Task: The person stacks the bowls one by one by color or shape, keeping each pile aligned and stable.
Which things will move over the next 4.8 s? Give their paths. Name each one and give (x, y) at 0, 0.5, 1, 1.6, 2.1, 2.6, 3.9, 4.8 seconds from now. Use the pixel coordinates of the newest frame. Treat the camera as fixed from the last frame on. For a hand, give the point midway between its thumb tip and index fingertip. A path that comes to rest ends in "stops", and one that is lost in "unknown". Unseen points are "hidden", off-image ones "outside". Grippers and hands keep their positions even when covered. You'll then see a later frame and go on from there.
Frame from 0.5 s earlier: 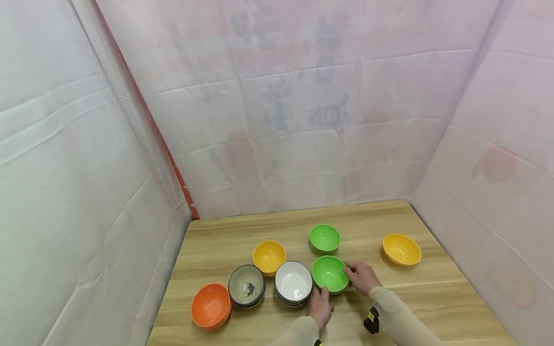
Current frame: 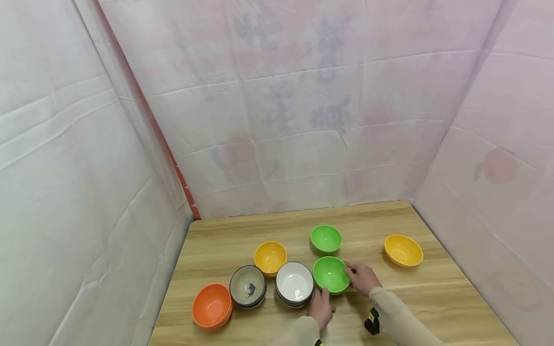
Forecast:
green plastic bowl: (326, 238) (326, 238) (326, 238) (326, 238) (326, 238) (327, 234) (333, 270) (329, 268)
left hand: (333, 291) (337, 294) (342, 297) (343, 297) (344, 296) (344, 297) (343, 300) (339, 297)
right hand: (354, 269) (355, 267) (359, 247) (350, 247) (348, 252) (351, 237) (353, 263) (351, 267)

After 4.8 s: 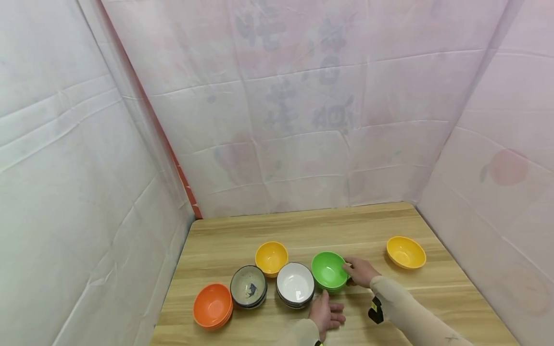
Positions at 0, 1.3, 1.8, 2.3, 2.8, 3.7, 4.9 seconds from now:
yellow plastic bowl: (406, 253) (406, 253) (406, 253) (406, 253) (405, 253) (404, 253) (313, 230)
left hand: (339, 299) (337, 309) (291, 271) (274, 260) (278, 264) (278, 263) (273, 255)
right hand: (352, 268) (373, 254) (411, 247) (438, 256) (432, 264) (423, 273) (338, 235)

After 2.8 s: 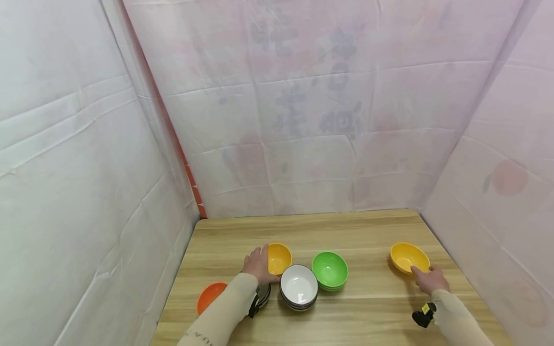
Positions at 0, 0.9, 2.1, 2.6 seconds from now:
yellow plastic bowl: (409, 259) (407, 259) (318, 233) (289, 242)
left hand: (282, 266) (282, 265) (277, 256) (282, 254)
right hand: (436, 271) (427, 280) (342, 239) (314, 246)

